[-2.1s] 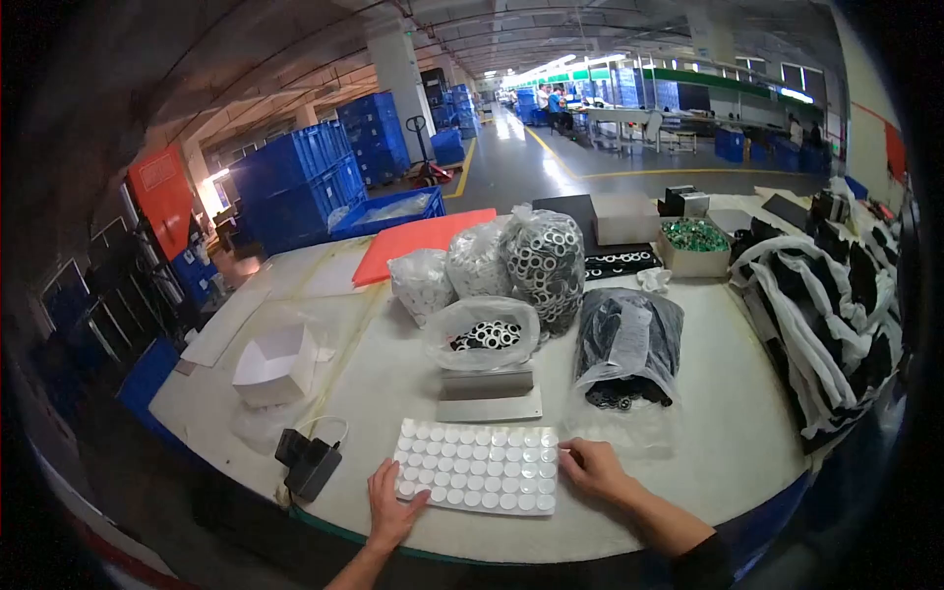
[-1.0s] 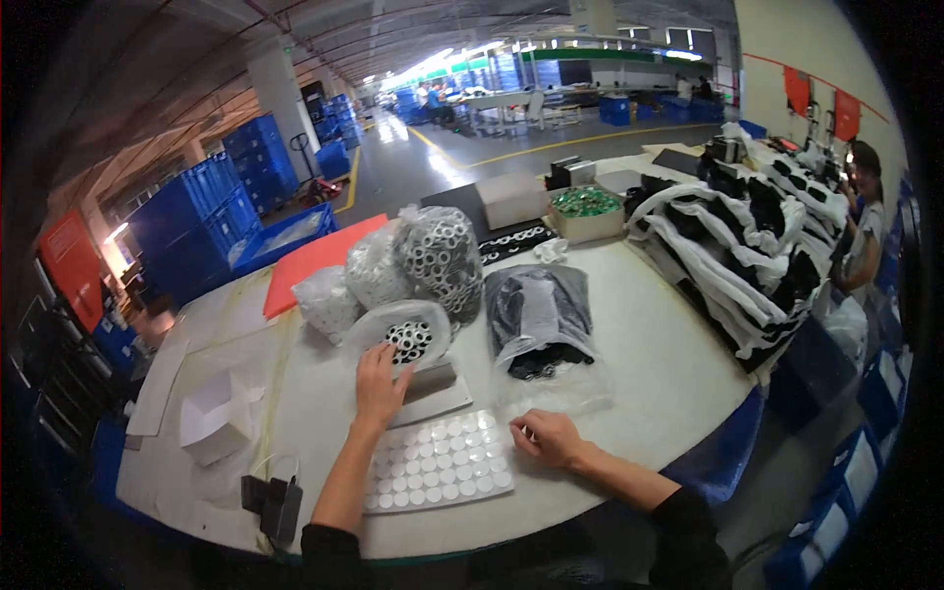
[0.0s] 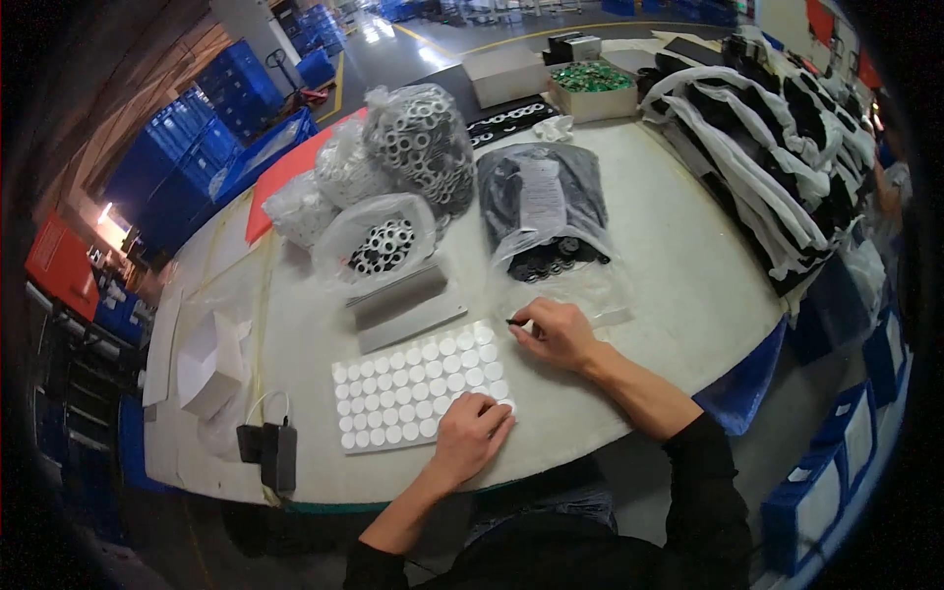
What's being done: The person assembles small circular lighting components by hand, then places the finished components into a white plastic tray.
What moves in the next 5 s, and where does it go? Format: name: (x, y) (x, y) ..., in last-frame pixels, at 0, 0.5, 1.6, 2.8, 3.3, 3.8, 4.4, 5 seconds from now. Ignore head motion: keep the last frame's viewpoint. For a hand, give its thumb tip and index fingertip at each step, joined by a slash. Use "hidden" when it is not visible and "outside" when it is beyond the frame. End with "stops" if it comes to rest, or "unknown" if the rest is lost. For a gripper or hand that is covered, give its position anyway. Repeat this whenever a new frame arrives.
small black plastic disc: (512, 322) (506, 414) (513, 387) hidden (504, 443) (509, 440) (491, 333) (481, 356)
white adhesive ring: hidden hidden hidden hidden hidden (464, 402) (456, 352) (477, 361)
left hand: (509, 421)/(505, 413) (495, 415)/(488, 410) (495, 430)/(491, 427) (486, 413)/(484, 407) (482, 413)/(482, 409) (454, 402)/(451, 402) (449, 350)/(448, 345) (466, 361)/(471, 355)
right hand: (516, 332)/(520, 323) (512, 428)/(513, 417) (513, 388)/(515, 387) (518, 445)/(516, 436) (521, 446)/(517, 435) (519, 443)/(516, 429) (498, 333)/(494, 332) (494, 358)/(492, 352)

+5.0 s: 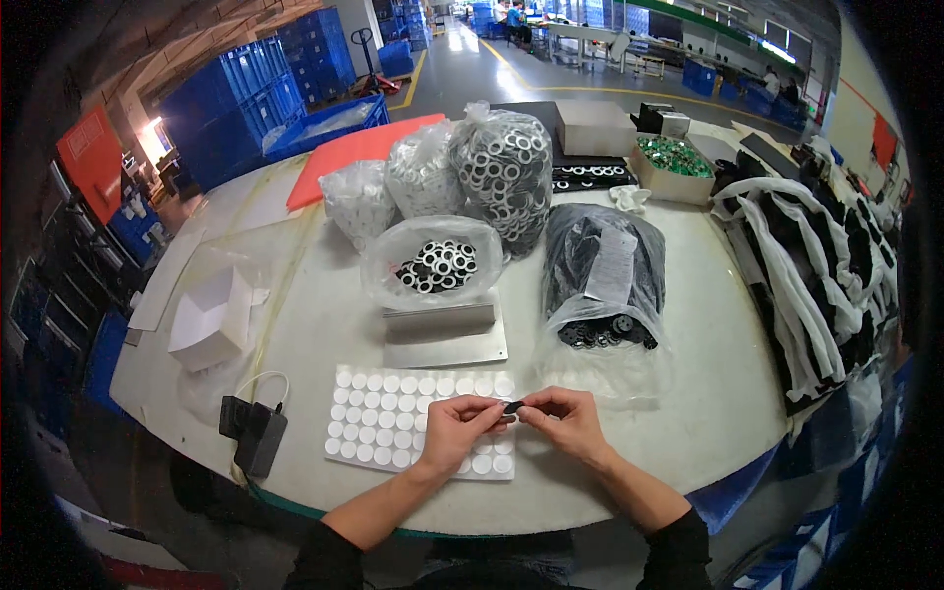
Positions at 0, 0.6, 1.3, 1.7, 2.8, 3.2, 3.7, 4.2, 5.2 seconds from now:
small black plastic disc: (512, 407) (510, 412) (506, 421) (502, 417) (504, 435) (500, 434) (496, 428) (499, 430) hidden
white adhesive ring: (506, 410) (507, 414) (504, 419) (502, 416) (504, 435) (500, 434) (496, 428) (499, 430) hidden
left hand: (496, 408)/(502, 403) (504, 422)/(509, 409) (494, 425)/(499, 412) (494, 428)/(496, 412) (493, 435)/(499, 431) (494, 435)/(499, 429) (491, 426)/(496, 422) (494, 426)/(505, 414) (422, 326)/(421, 316)
right hand: (524, 412)/(522, 405) (521, 414)/(520, 406) (530, 434)/(519, 425) (515, 429)/(517, 416) (515, 430)/(516, 423) (509, 438)/(512, 434) (504, 435)/(504, 427) (507, 421)/(512, 420) (594, 374)/(596, 370)

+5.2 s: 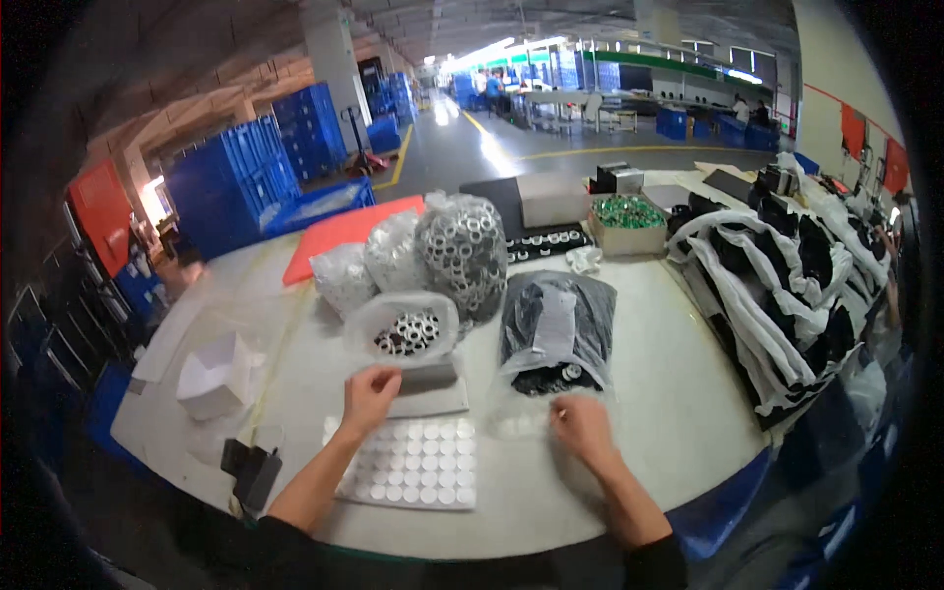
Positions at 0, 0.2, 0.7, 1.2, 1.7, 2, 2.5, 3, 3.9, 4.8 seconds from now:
small black plastic disc: hidden hidden hidden (514, 417) (495, 428) (493, 433) (482, 427) (484, 432) (478, 447) (471, 446)
left hand: (397, 380)/(397, 371) (397, 447)/(397, 440) (456, 486)/(455, 480) (462, 496)/(461, 492) (469, 484)/(459, 482) (471, 485)/(465, 481) (455, 472)/(451, 467) (451, 477)/(445, 472) (465, 443)/(469, 440) (465, 452)/(461, 442)
right hand: (553, 416)/(556, 412) (571, 381)/(578, 378) (575, 397)/(582, 399) (517, 422)/(527, 421) (499, 432)/(504, 434) (495, 435)/(499, 435) (483, 436)/(485, 431) (487, 437)/(482, 432) (487, 449)/(489, 451) (488, 456)/(484, 441)

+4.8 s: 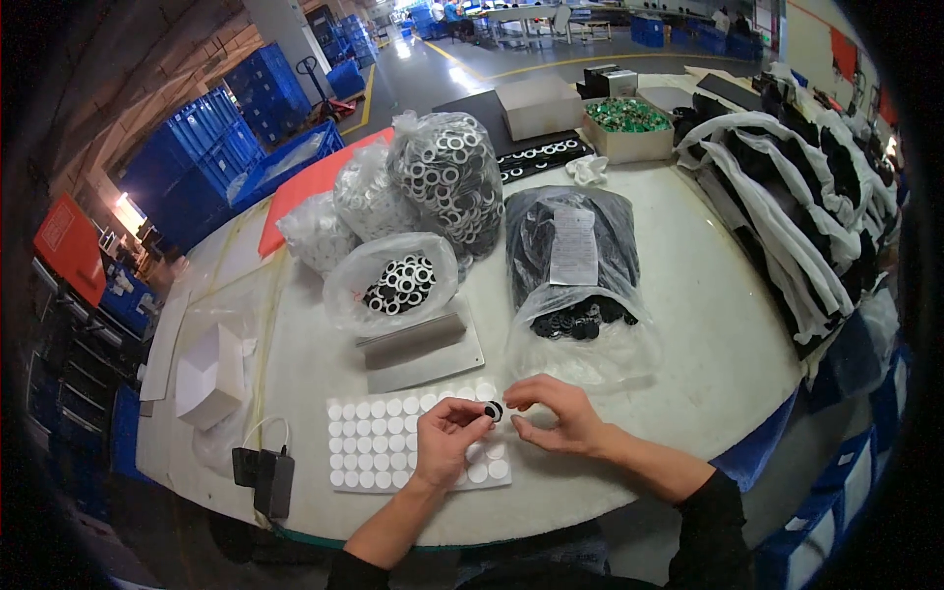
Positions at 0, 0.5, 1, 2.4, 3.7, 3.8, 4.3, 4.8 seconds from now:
small black plastic disc: (493, 412) (497, 416) (499, 430) (503, 416) hidden hidden hidden hidden
white adhesive ring: (493, 412) (497, 416) (499, 430) (503, 416) hidden hidden hidden hidden
small black plastic disc: hidden hidden hidden hidden hidden hidden (549, 364) (532, 394)
left hand: (488, 421)/(481, 408) (487, 424)/(488, 414) (494, 432)/(492, 427) (490, 415)/(494, 415) (388, 287)/(388, 279) (401, 283)/(398, 271) (443, 393)/(441, 387) (499, 443)/(493, 441)
right hand: (516, 424)/(508, 408) (511, 417)/(506, 415) (506, 434)/(506, 426) (510, 417)/(507, 410) (586, 341)/(584, 334) (597, 341)/(598, 335) (555, 371)/(555, 366) (536, 394)/(534, 387)

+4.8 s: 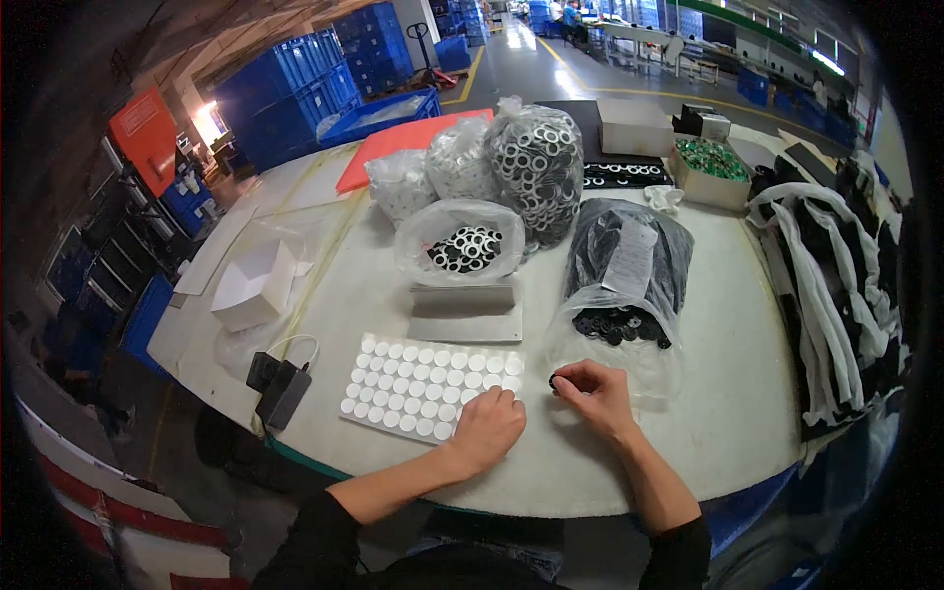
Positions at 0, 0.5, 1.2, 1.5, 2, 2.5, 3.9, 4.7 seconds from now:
small black plastic disc: (555, 382) (544, 384) (531, 384) (531, 385) (527, 404) (528, 401) hidden hidden
white adhesive ring: hidden (482, 389) (529, 385) (531, 385) (527, 404) (528, 401) hidden hidden
left hand: (509, 420)/(504, 416) (475, 386)/(473, 387) (519, 405)/(528, 393) (520, 390)/(521, 375) (519, 400)/(521, 394) (522, 389)/(526, 392) (521, 390)/(519, 384) (469, 323)/(470, 316)
right hand: (558, 383)/(559, 377) (551, 389)/(550, 381) (547, 384)/(539, 384) (544, 390)/(536, 384) (533, 406)/(536, 406) (535, 400)/(536, 400) (554, 365)/(556, 385) (602, 355)/(595, 351)

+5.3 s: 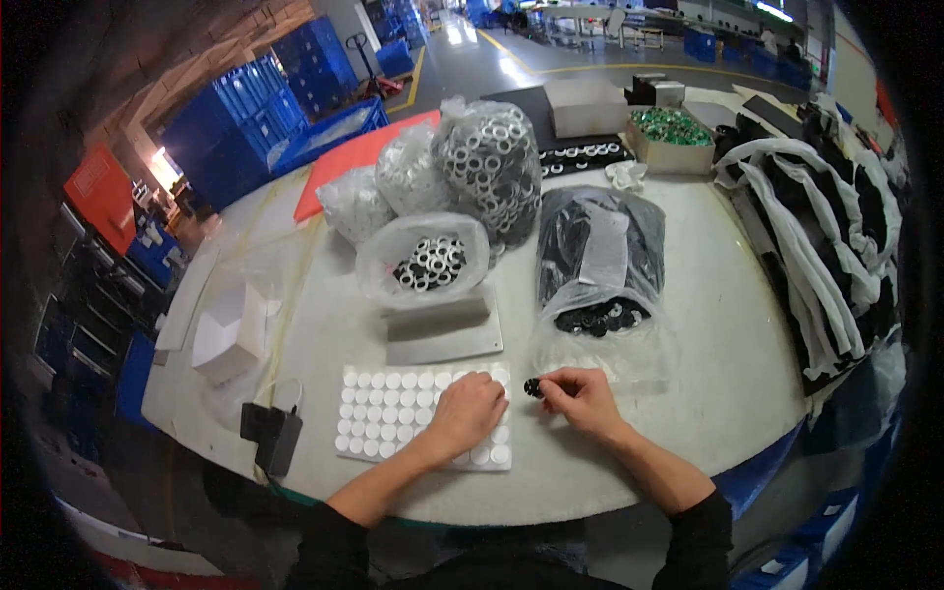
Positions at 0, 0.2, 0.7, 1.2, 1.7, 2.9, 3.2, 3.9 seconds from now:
small black plastic disc: (533, 388) (524, 388) (523, 374) (522, 372) (518, 376) (522, 386) (516, 390) (512, 396)
white adhesive ring: hidden hidden hidden hidden hidden (492, 384) (514, 390) (512, 396)
left hand: (502, 403)/(495, 400) (498, 410)/(496, 407) (492, 405)/(487, 403) (489, 402)/(483, 400) (491, 405)/(488, 400) (479, 382)/(482, 380) (505, 389)/(504, 386) (503, 395)/(502, 389)
right hand: (544, 386)/(539, 387) (534, 387)/(529, 386) (530, 373)/(525, 374) (529, 370)/(523, 373) (527, 373)/(522, 377) (533, 382)/(530, 387) (527, 387)/(520, 390) (526, 398)/(521, 397)

